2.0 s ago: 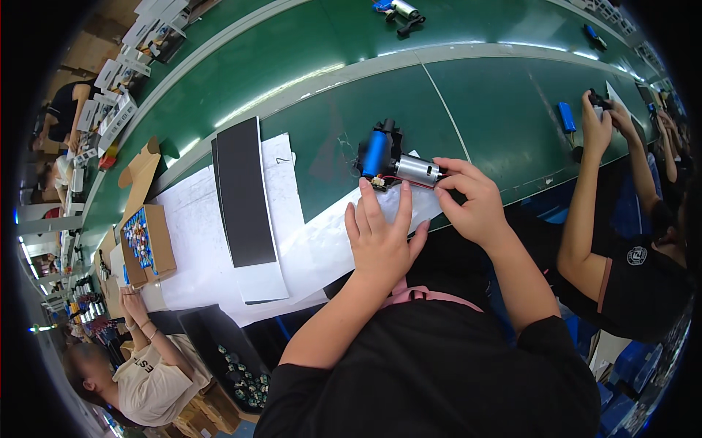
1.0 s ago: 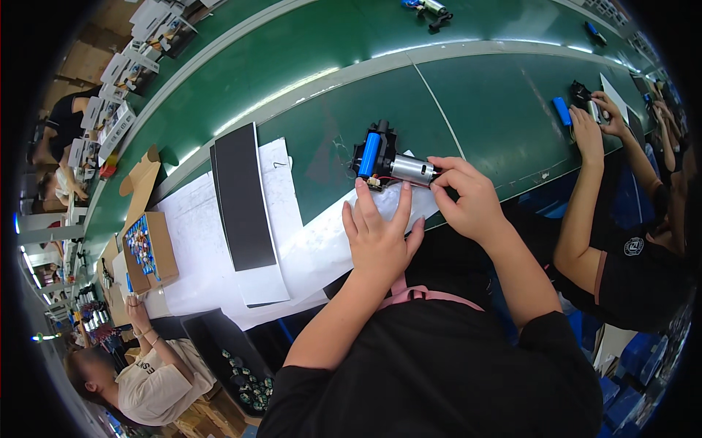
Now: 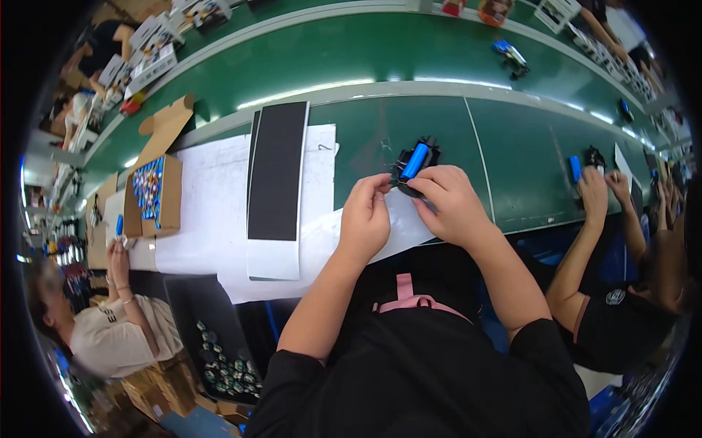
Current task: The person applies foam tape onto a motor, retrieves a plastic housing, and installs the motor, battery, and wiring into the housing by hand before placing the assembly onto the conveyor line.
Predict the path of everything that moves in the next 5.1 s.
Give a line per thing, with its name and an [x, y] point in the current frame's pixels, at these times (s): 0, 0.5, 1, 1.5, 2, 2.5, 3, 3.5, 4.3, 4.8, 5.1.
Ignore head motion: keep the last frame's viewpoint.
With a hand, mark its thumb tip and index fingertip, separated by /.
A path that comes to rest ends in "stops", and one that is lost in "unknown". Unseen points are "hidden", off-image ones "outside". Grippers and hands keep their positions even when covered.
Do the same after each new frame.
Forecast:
left hand: [376, 191]/[385, 176] [393, 196]/[399, 180] [397, 182]/[409, 170] stops

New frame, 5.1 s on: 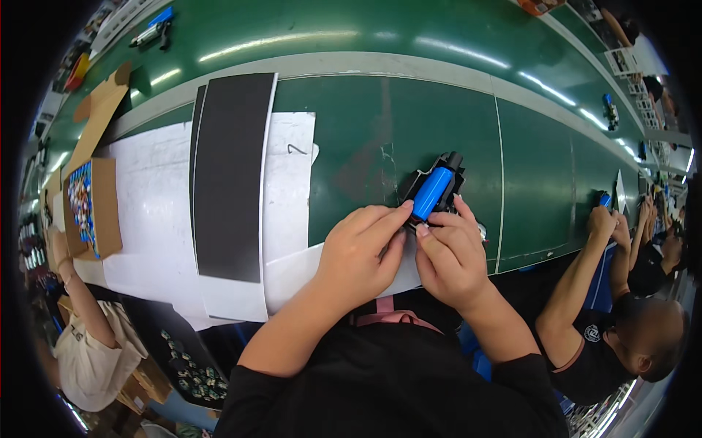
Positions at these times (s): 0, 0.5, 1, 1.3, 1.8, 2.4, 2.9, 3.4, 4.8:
black plastic housing with motor and blue battery: [437, 197] [432, 213] [432, 206] [434, 189] [432, 177] [426, 169] [408, 175] [396, 193] [399, 183]
left hand: [396, 234]/[411, 204] [397, 244]/[391, 215] [397, 242]/[393, 213] [404, 225]/[403, 217] [417, 215]/[397, 201] [412, 205]/[391, 195] [403, 220]/[395, 209] [392, 228]/[373, 211] [401, 222]/[383, 209]
right hand: [422, 238]/[420, 232] [420, 245]/[419, 238] [422, 241]/[420, 235] [425, 235]/[426, 231] [468, 236]/[474, 219] [464, 237]/[479, 211] [451, 242]/[469, 206] [448, 251]/[468, 216] [448, 245]/[467, 211]

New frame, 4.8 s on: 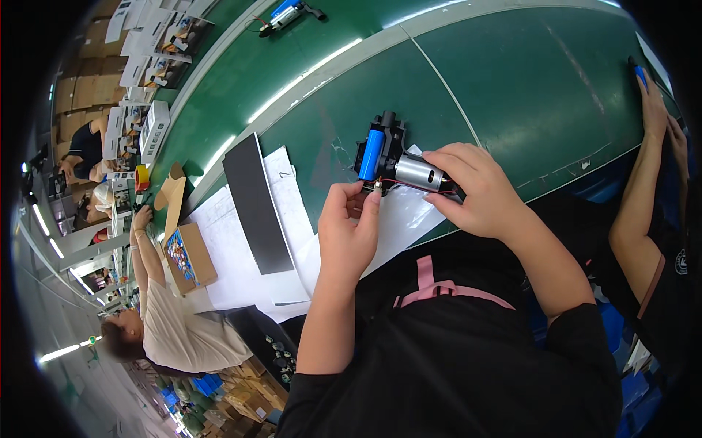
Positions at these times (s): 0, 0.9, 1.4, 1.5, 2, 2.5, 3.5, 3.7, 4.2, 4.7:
black plastic housing with motor and blue battery: [388, 160] [357, 174] [329, 202] [346, 188] [272, 100] [250, 40] outside stops
silver motor wired to blue battery and round board: [287, 15] [287, 15] [287, 15] [287, 15] [287, 15] [287, 15] outside outside [355, 76] [320, 165]
left hand: [377, 193]/[362, 188] [360, 180]/[359, 172] [347, 176]/[357, 167] [349, 173]/[359, 164] [358, 178]/[356, 169] [369, 194]/[368, 187] [363, 202]/[364, 196] [363, 202]/[363, 197] [406, 211]/[383, 187] [377, 246]/[366, 234]
right hand: [435, 197]/[429, 158] [403, 206]/[388, 180] [416, 187]/[402, 146] [429, 184]/[423, 139] [361, 89]/[381, 63] [303, 46]/[330, 26] outside outside [413, 93]/[382, 72] [382, 139]/[353, 133]

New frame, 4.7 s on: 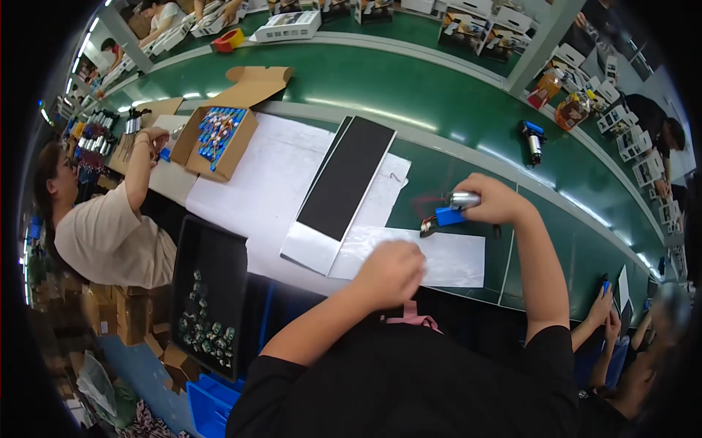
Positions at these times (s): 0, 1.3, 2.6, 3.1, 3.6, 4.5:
silver motor wired to blue battery and round board: [461, 204] [442, 183] [417, 152] [449, 163] [452, 163] [459, 168]
small black foam tape piece: hidden [355, 207] [450, 181] [467, 162] [458, 173] [450, 181]
left hand: [418, 274]/[420, 261] [327, 245]/[326, 216] [399, 128]/[413, 137] [446, 150]/[431, 135] [435, 141]/[435, 136] [438, 151]/[444, 140]
right hand: [470, 218]/[453, 198] [369, 211]/[367, 201] [460, 181]/[462, 180] [469, 170]/[471, 164] [466, 167]/[460, 171] [455, 172]/[454, 178]

